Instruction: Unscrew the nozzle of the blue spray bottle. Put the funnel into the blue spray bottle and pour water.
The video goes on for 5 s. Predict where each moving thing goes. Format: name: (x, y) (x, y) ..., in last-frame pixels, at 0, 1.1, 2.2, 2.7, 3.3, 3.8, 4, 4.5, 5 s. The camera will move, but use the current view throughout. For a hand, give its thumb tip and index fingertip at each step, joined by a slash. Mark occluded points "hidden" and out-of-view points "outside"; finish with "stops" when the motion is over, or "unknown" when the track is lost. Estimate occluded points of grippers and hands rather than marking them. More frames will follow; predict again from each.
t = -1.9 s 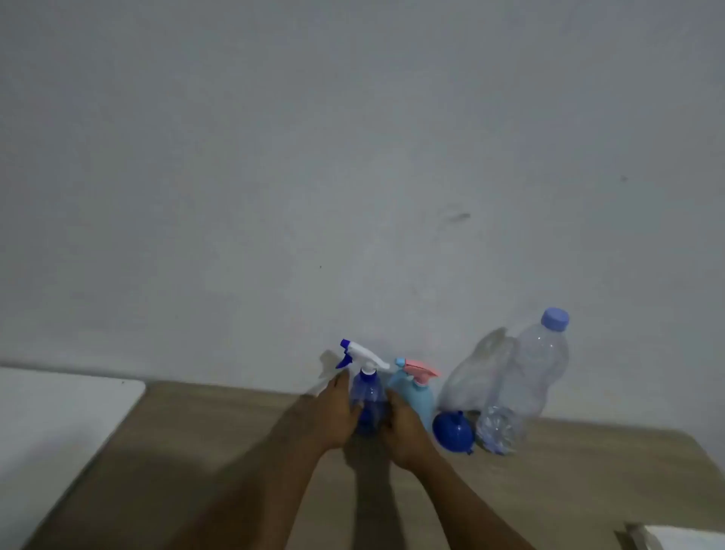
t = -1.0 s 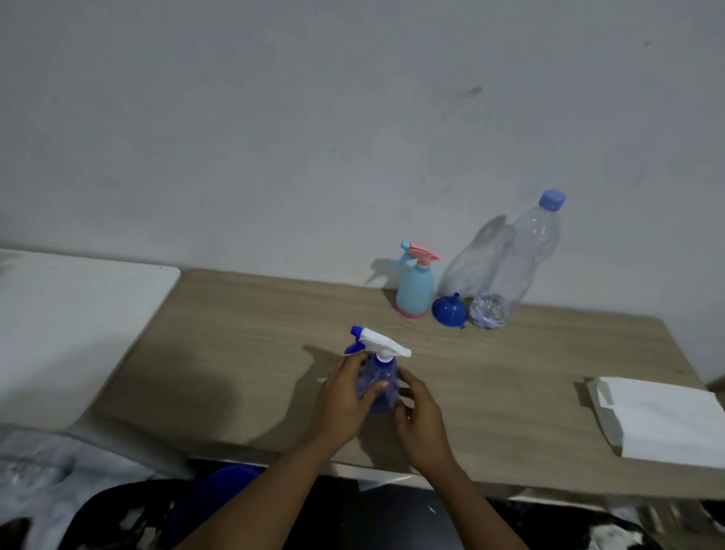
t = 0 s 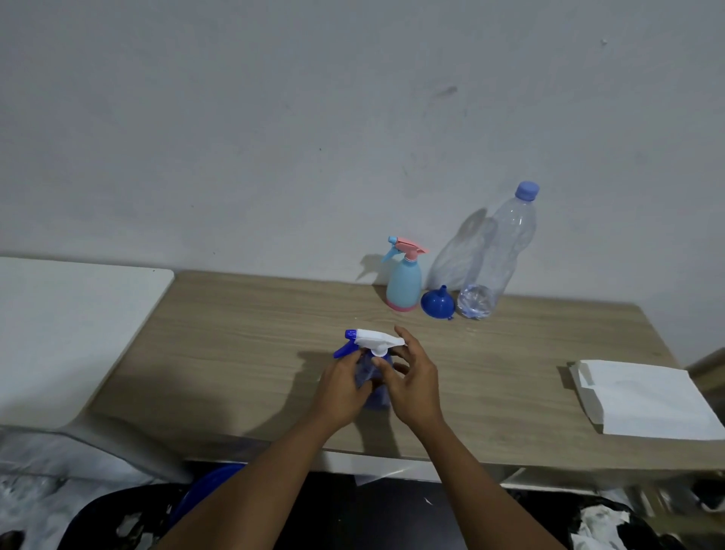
translucent blue spray bottle: (374, 383) (374, 381) (374, 375) (374, 375) (376, 372) (377, 366) (378, 364) stops
white and blue spray nozzle: (372, 341) (370, 340) (420, 254) (448, 316) (415, 358) (418, 369) stops
blue funnel: (438, 303) (438, 303) (438, 303) (438, 303) (438, 303) (438, 303) (438, 303) (437, 305) (466, 353)
left hand: (370, 378)/(372, 357) (376, 376)/(374, 359) (380, 377)/(371, 350) (381, 380)/(374, 348) (379, 380)/(372, 346) stops
right hand: (376, 357)/(393, 326) (372, 356)/(421, 314) (418, 284)/(445, 264) (451, 333)/(468, 317) (428, 371)/(451, 350) (440, 335)/(452, 332) (432, 316)/(444, 307) (424, 308)/(452, 302) (456, 362)/(482, 342)

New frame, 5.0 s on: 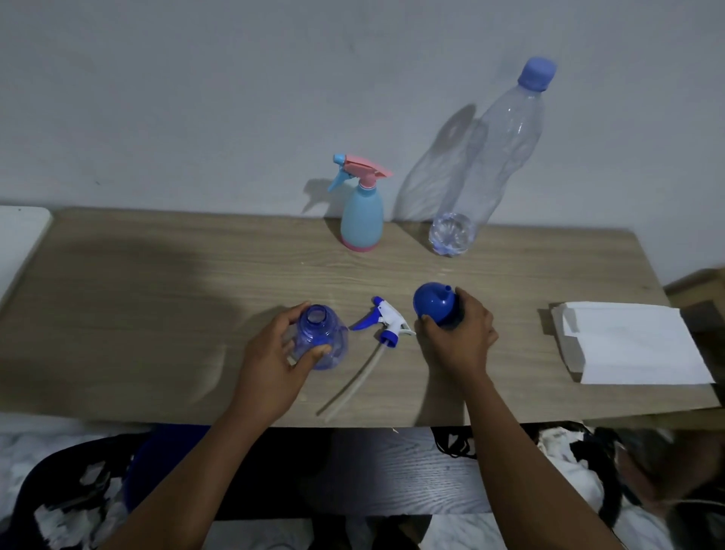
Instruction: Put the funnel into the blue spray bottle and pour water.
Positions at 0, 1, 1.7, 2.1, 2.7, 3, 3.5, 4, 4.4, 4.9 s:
blue funnel: (436, 304) (354, 309) (310, 299) stops
large clear plastic water bottle: (492, 164) (492, 164) (492, 164) (492, 164) (492, 164) (491, 175) (519, 238) (510, 323) (510, 335) (508, 332)
light blue bottle cap: (537, 74) (537, 74) (537, 74) (537, 74) (537, 74) (537, 75) (592, 139) (576, 246) (619, 258) (617, 255)
left hand: (327, 348)/(311, 308) (320, 351)/(311, 314) (321, 348)/(313, 334) (325, 356)/(294, 313) (492, 260)/(469, 240) (520, 160)/(472, 107) (557, 235)/(519, 163) (567, 333)/(509, 262) (566, 309)/(518, 251) (565, 309)/(516, 249)
right hand: (424, 317)/(455, 290) (338, 322)/(366, 273) (267, 344)/(302, 243) (321, 299)/(355, 233) (531, 216)/(534, 205) (550, 142)/(546, 123) (586, 236)/(581, 196) (583, 312)/(576, 281) (564, 260)/(591, 233) (565, 249)/(576, 223)

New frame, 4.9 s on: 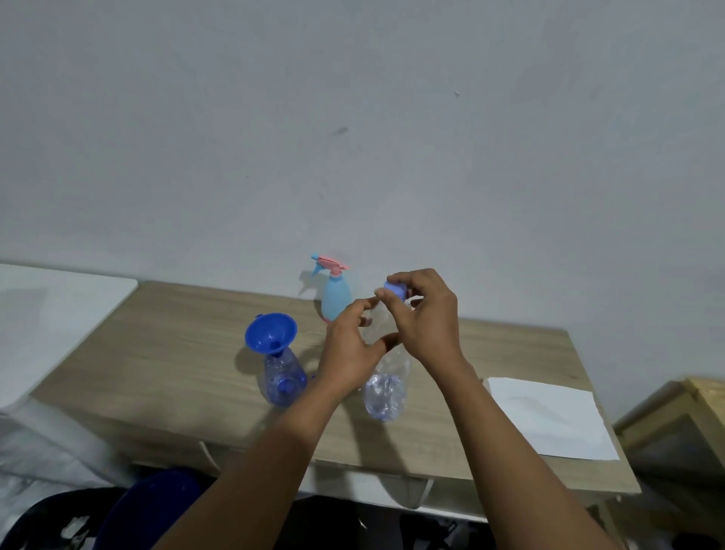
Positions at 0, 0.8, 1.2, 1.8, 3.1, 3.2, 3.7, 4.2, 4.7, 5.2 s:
translucent blue spray bottle: (283, 379) (283, 379) (283, 379) (283, 379) (272, 384) stops
large clear plastic water bottle: (387, 359) (389, 357) (389, 352) (387, 351) (317, 378) (339, 377) (360, 365) (368, 352) (363, 353) (339, 350)
light blue bottle cap: (395, 290) (412, 271) (428, 423) hidden hidden hidden (395, 421) stops
left hand: (401, 333)/(378, 298) (403, 333)/(377, 296) (401, 334)/(375, 297) (404, 333)/(380, 300) (271, 355)/(252, 320) (271, 354)/(251, 319) (273, 351)/(252, 318) (273, 347)/(256, 317) stops
right hand: (381, 290)/(388, 278) (410, 278)/(413, 260) (422, 425)/(425, 426) (372, 368)/(411, 327) (291, 376)/(312, 318) (294, 375)/(312, 318) (309, 356)/(312, 303) (321, 355)/(310, 301) (319, 357)/(315, 304) (328, 349)/(356, 298)

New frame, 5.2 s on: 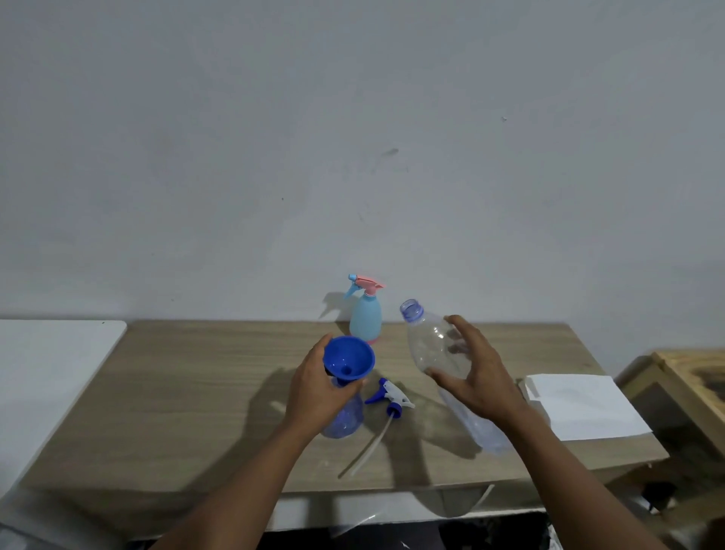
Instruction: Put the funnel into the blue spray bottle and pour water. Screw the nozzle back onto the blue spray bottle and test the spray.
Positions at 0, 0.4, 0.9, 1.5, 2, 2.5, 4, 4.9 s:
white and blue spray nozzle: (392, 395) (392, 395) (392, 395) (392, 395) (392, 395) (392, 395) (385, 386) (364, 287)
blue funnel: (348, 358) (350, 358) (347, 359) (343, 359) (360, 345) (409, 391) (401, 426) (401, 426)
large clear plastic water bottle: (455, 372) (462, 348) stops
left hand: (364, 382)/(346, 345) (366, 383)/(342, 340) (367, 385)/(325, 329) (348, 384)/(308, 338) (356, 389)/(318, 346) (352, 396)/(318, 347) (354, 394)/(319, 348) (353, 393)/(333, 364)
right hand: (426, 372)/(445, 317) (455, 343)/(497, 315) (452, 350)/(510, 320) (325, 389)/(358, 329) (342, 372)/(372, 319) (392, 417)/(428, 383) (392, 397)/(395, 392) (368, 314)/(386, 306)

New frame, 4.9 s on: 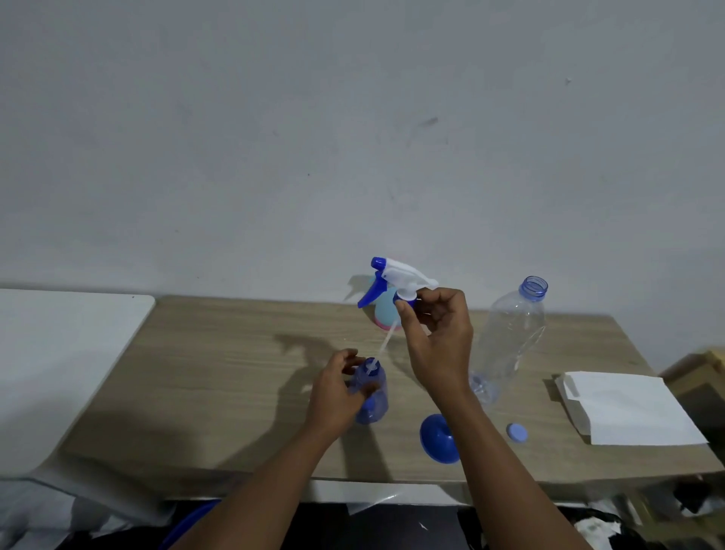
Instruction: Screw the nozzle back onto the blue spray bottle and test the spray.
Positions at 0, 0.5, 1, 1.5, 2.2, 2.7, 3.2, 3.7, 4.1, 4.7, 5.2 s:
translucent blue spray bottle: (369, 392) (370, 393) (367, 395) (366, 398) (369, 398) (366, 397) (360, 394) (363, 394) (366, 393) (378, 408) (436, 444)
white and blue spray nozzle: (399, 278) (374, 323) (359, 349) (367, 347) (379, 348) (380, 350) (379, 348) (380, 348) (381, 349) (386, 349) (371, 368)
left hand: (379, 384)/(359, 353) (378, 384)/(370, 359) (371, 382)/(365, 363) (362, 389)/(366, 365) (369, 383)/(367, 369) (368, 382)/(367, 374) (356, 385)/(367, 380) (367, 380)/(368, 367) (369, 377)/(362, 356) (344, 419)/(320, 384) (327, 465)/(282, 405)
right hand: (400, 306)/(421, 299) (379, 344)/(400, 335) (371, 370)/(387, 358) (357, 379)/(380, 352) (364, 375)/(373, 357) (363, 369)/(375, 358) (361, 370)/(370, 358) (367, 366)/(366, 358) (366, 367)/(370, 360) (374, 355)/(370, 351) (361, 349)/(374, 386)

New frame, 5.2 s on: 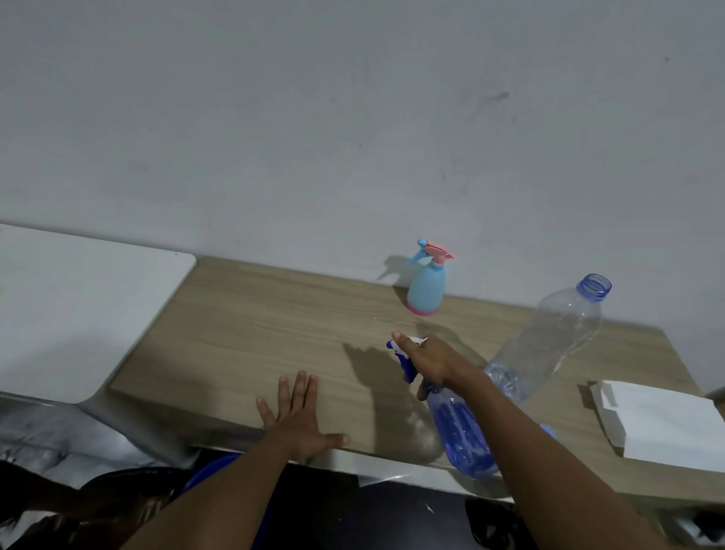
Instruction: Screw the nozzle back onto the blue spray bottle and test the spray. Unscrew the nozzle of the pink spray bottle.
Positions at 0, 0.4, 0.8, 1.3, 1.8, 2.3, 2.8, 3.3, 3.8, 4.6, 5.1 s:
translucent blue spray bottle: (461, 433) (464, 435) (489, 451) (415, 332) (370, 287) stops
white and blue spray nozzle: (406, 349) (406, 350) (446, 352) (419, 263) (373, 240) stops
light blue spray bottle with pink nozzle: (427, 281) (427, 281) (427, 281) (427, 281) (427, 281) (427, 281) (431, 270) (442, 284) (415, 382) (403, 398) (401, 405)
left hand: (350, 437)/(310, 374) (352, 439)/(310, 375) (353, 439)/(312, 374) (354, 440)/(315, 354) (351, 436)/(315, 353) (352, 436)/(316, 352) (431, 319)/(420, 293) (433, 319)/(432, 290) (409, 397)/(394, 367) (403, 408)/(392, 373) (396, 408)/(393, 373)
right hand: (396, 329)/(406, 368) (397, 328)/(402, 359) (427, 334)/(436, 358) (420, 272)/(423, 278) (377, 248)/(378, 253) (384, 260)/(404, 237) (445, 284)/(449, 276) (450, 304)/(450, 285) (423, 408)/(420, 375) (394, 379)/(420, 345) (392, 381)/(436, 334)

